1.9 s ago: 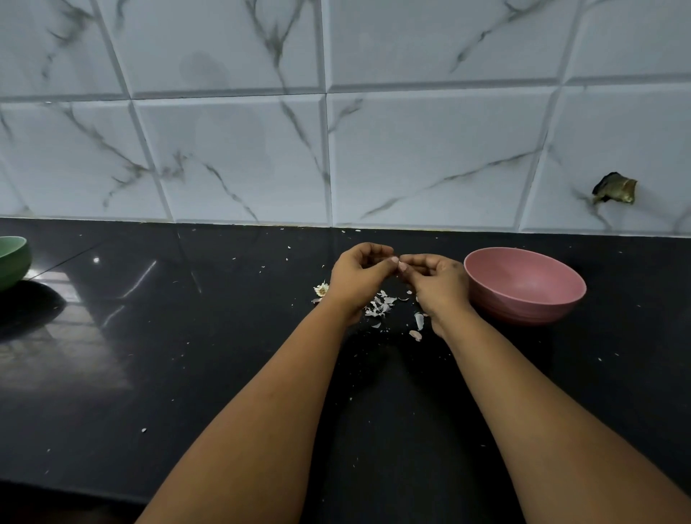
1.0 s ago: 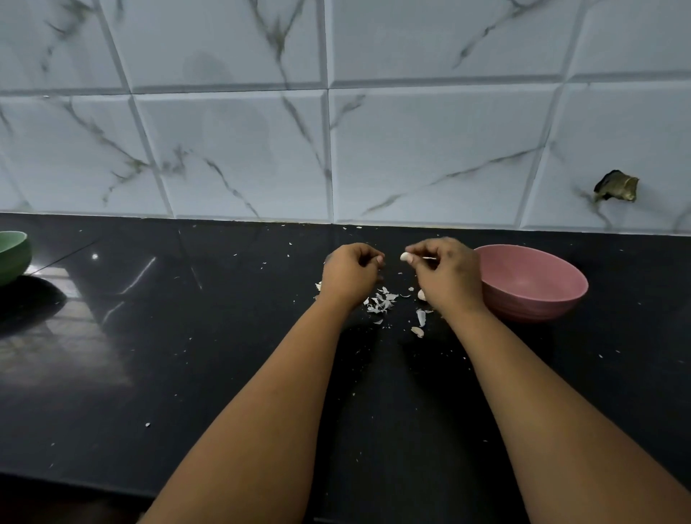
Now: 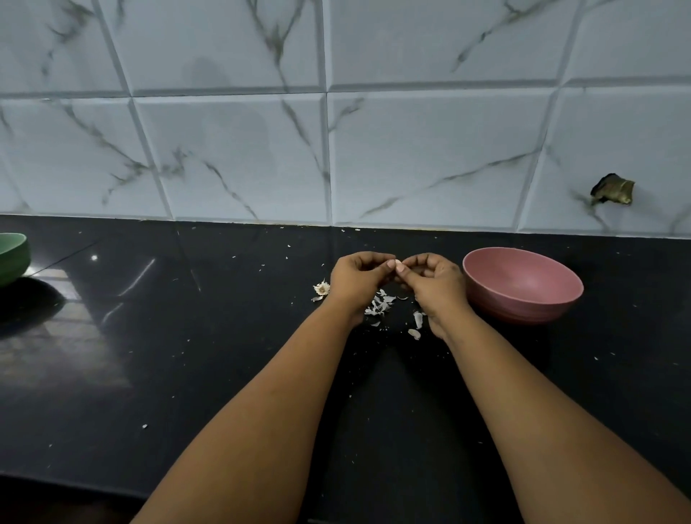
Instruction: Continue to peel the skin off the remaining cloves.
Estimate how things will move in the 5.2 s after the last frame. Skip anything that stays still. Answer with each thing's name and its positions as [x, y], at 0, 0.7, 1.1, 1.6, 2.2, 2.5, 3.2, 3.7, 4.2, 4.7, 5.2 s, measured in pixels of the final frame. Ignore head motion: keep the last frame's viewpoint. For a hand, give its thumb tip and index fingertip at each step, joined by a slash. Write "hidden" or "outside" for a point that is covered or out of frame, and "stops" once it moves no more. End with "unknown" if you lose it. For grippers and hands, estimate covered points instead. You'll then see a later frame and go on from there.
garlic clove: [395, 264] [385, 263] [393, 261] [393, 272] [399, 266] [386, 261] [388, 263] [392, 264] [399, 257] [392, 250] [397, 260]
left hand: [393, 266]/[395, 263] [386, 267]/[393, 257] [392, 269]/[388, 251] [394, 281]/[390, 262] [399, 272]/[398, 267] [386, 262]/[387, 263] [380, 255]/[390, 257] [402, 261]/[395, 266] [394, 261]/[397, 261] [390, 255]/[389, 258] [394, 265]/[394, 264]
right hand: [396, 268]/[401, 267] [389, 264]/[393, 264] [396, 257]/[396, 263] [390, 266]/[393, 269] [403, 257]/[399, 268] [409, 250]/[405, 260] [401, 260]/[407, 265] [399, 260]/[400, 264] [403, 257]/[398, 259] [397, 259]/[393, 274] [397, 263]/[397, 255]

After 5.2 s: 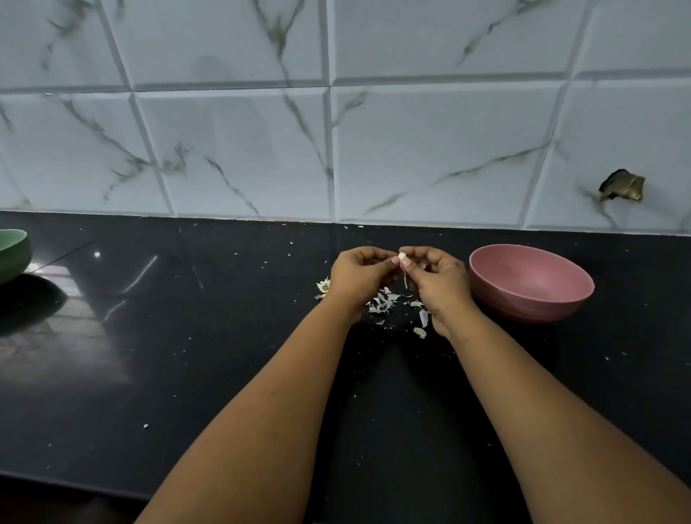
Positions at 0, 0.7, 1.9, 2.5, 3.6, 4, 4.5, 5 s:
garlic clove: [402, 257] [394, 264] [368, 263] hidden [397, 263] [397, 262] [400, 261] [413, 258]
left hand: [399, 262]/[399, 261] [387, 262]/[393, 264] [365, 263]/[366, 251] [379, 256]/[371, 266] [395, 260]/[391, 261] [393, 260]/[390, 259] [392, 259]/[391, 261] [379, 265]/[377, 259]
right hand: [402, 260]/[402, 252] [395, 264]/[390, 257] [400, 282]/[392, 280] [401, 287]/[394, 287] [394, 267]/[399, 256] [392, 267]/[397, 258] [399, 263]/[401, 259] [413, 261]/[413, 254]

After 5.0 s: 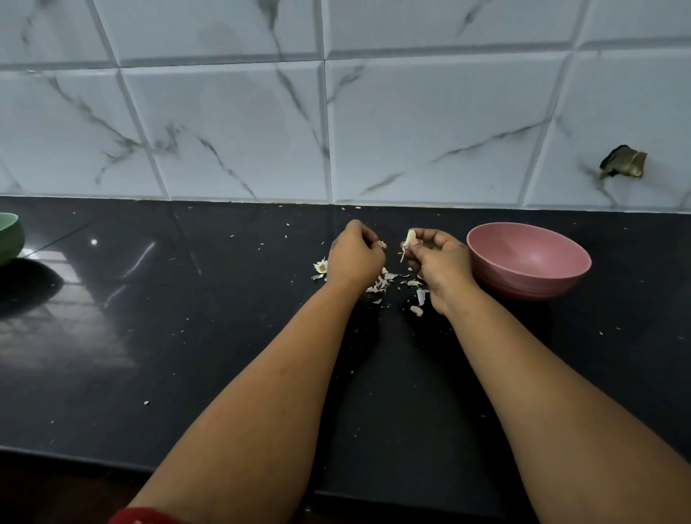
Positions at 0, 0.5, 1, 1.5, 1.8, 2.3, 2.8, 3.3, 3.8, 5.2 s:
garlic clove: [410, 237] [399, 242] [394, 240] [391, 243] [395, 244] stops
left hand: [376, 244]/[374, 239] [398, 241]/[395, 240] [388, 242]/[393, 243] [380, 241]/[385, 245] [384, 238]/[388, 244] [396, 237]/[393, 242] [399, 249]/[397, 252] [385, 250]/[389, 249] [392, 241]/[397, 250] [386, 238]/[392, 233]
right hand: [410, 240]/[410, 233] [396, 242]/[397, 235] [395, 244]/[398, 239] [390, 247]/[393, 242] [395, 246]/[391, 236] [398, 243]/[402, 239] [403, 238]/[402, 234] [396, 239]/[394, 234] [400, 236]/[400, 230] [398, 245]/[404, 234]

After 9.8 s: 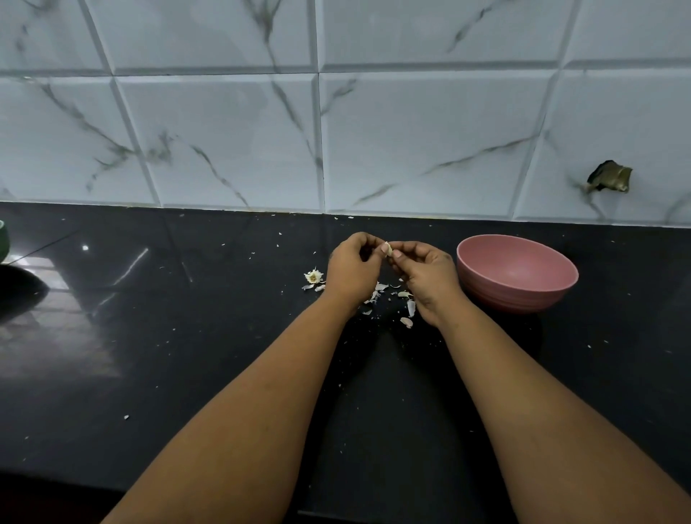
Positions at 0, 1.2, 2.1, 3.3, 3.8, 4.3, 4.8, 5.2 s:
left hand: [382, 244]/[384, 246] [373, 239]/[378, 249] [378, 249]/[379, 254] [387, 248]/[387, 251] [386, 244]/[384, 247] [378, 248]/[383, 252] [375, 241]/[380, 262] [377, 278]/[373, 280]
right hand: [391, 254]/[387, 247] [388, 253]/[387, 243] [386, 253]/[382, 237] [388, 251]/[380, 234] [391, 251]/[384, 241] [388, 255]/[383, 246] [386, 251]/[379, 243] [398, 252]/[389, 241]

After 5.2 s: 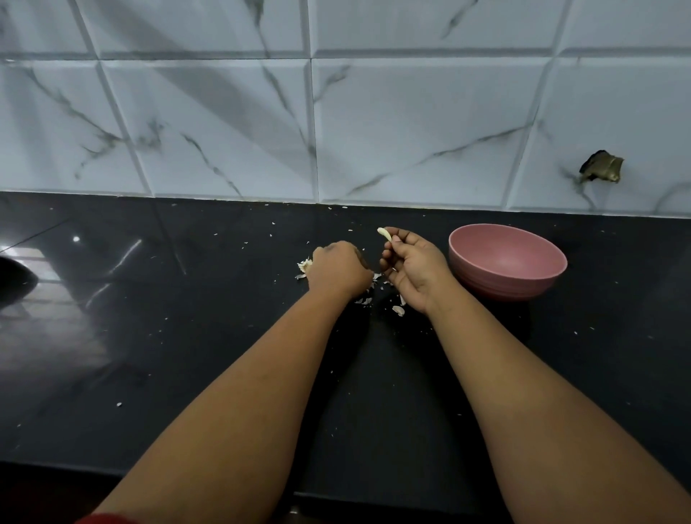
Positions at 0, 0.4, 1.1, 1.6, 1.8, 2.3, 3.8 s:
left hand: [370, 267]/[366, 269] [388, 240]/[385, 230] [369, 232]/[379, 229] [377, 233]/[379, 236] [374, 234]/[377, 239] [380, 221]/[378, 241] [371, 228]/[370, 249]
right hand: [390, 241]/[382, 230] [386, 240]/[381, 233] [387, 241]/[376, 234] [377, 237]/[380, 236] [376, 238]/[381, 240] [391, 222]/[394, 245] [390, 235]/[381, 239]

